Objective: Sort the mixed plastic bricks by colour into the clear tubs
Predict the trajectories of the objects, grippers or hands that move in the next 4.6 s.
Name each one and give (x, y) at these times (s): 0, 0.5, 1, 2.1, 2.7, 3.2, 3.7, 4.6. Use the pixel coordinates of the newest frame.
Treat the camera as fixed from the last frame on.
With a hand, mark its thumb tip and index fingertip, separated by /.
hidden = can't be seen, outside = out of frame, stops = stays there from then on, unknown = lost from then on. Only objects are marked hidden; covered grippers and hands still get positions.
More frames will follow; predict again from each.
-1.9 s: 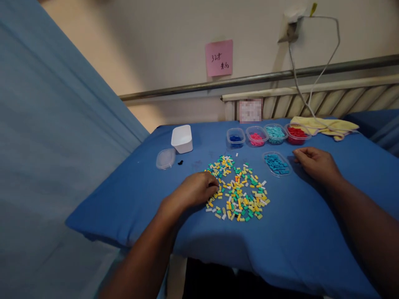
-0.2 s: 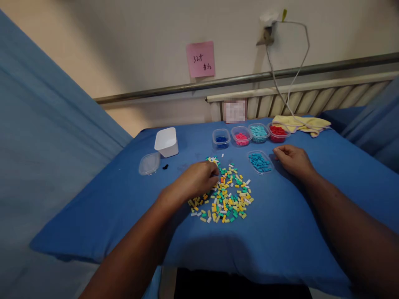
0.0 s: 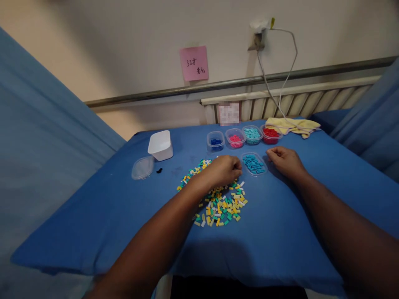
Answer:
small blue brick: (240, 169) (254, 152) hidden hidden hidden hidden hidden hidden
left hand: (240, 173)/(240, 174) (252, 155)/(254, 152) (203, 174)/(202, 162) (218, 202)/(221, 191) (196, 189)/(199, 188) (201, 182)/(204, 186) (200, 186)/(205, 189) (251, 160)/(252, 159)

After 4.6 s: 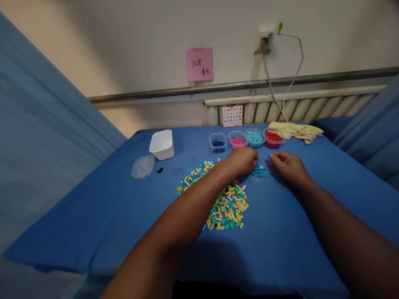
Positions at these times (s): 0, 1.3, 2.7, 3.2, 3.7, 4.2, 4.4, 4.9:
left hand: (254, 163)/(255, 163) (191, 186)/(198, 185) (248, 157)/(249, 158) (219, 152)/(221, 153) (196, 173)/(199, 174) (194, 173)/(199, 173) (198, 176)/(205, 175) (197, 177)/(203, 177)

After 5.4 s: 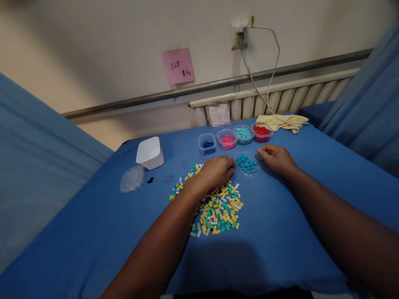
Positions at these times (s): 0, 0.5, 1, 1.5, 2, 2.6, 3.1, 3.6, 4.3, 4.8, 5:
small blue brick: (234, 166) (250, 153) hidden hidden hidden hidden hidden hidden hidden hidden hidden
small blue brick: hidden hidden hidden hidden hidden hidden (184, 192) (247, 165) hidden hidden hidden
left hand: (231, 170)/(233, 170) (245, 159)/(251, 157) (177, 173)/(180, 174) (174, 197)/(182, 197) (179, 196)/(186, 194) (179, 196)/(186, 194) (178, 198)/(185, 194) (243, 174)/(246, 171) (176, 172)/(180, 172) (176, 193)/(181, 192) (175, 193)/(177, 193)

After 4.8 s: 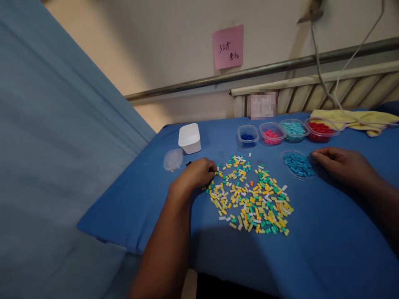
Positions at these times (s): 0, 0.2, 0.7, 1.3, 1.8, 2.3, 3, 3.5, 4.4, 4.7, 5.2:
small blue brick: hidden hidden hidden hidden (232, 169) (294, 157) hidden hidden hidden hidden hidden
left hand: (211, 177)/(215, 177) (210, 176)/(212, 176) (234, 174)/(238, 176) (232, 176)/(233, 178) (230, 174)/(231, 173) (287, 163)/(293, 162) (238, 162)/(237, 164) (237, 169)/(238, 170) (256, 165)/(260, 167) (295, 162)/(301, 162) (240, 143)/(239, 141)
right hand: (313, 156)/(312, 159) (313, 156)/(311, 158) (311, 154)/(309, 157) (311, 153)/(309, 157) (311, 152)/(308, 157) (311, 148)/(307, 153) (311, 150)/(309, 156) (312, 151)/(309, 157) (310, 148)/(308, 154) (310, 148)/(307, 153) (307, 174)/(299, 149)

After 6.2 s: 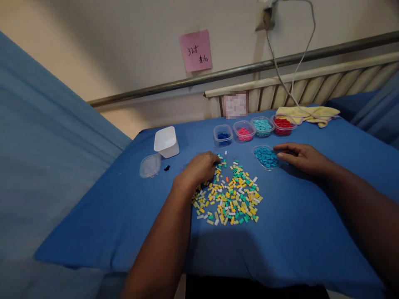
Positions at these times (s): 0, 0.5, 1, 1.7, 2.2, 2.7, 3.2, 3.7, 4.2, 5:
small blue brick: hidden hidden (222, 157) (257, 143) hidden hidden hidden hidden hidden hidden
left hand: (213, 166)/(221, 163) (214, 167)/(218, 166) (221, 161)/(223, 159) (258, 144)/(256, 144) (205, 153)/(208, 153) (205, 158)/(209, 155) (209, 155)/(212, 152) (216, 155)/(220, 154) (216, 155)/(218, 153) (247, 152)/(249, 148)
right hand: (276, 156)/(273, 150) (277, 149)/(275, 147) stops

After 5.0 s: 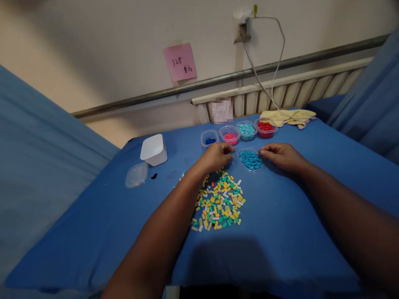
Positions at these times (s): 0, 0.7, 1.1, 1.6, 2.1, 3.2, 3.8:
small blue brick: hidden hidden hidden (195, 168) (221, 177) (254, 159) hidden
left hand: (232, 158)/(234, 154) (197, 158)/(200, 156) (193, 171)/(193, 177) (194, 171)/(195, 171) (219, 180)/(217, 178) (186, 164)/(192, 169) (189, 165)/(194, 163)
right hand: (259, 153)/(258, 155) (259, 154)/(259, 156) (260, 155)/(261, 156) (261, 156)/(261, 156) (239, 181)/(231, 174) (255, 162)/(253, 158) (234, 195)/(223, 179)

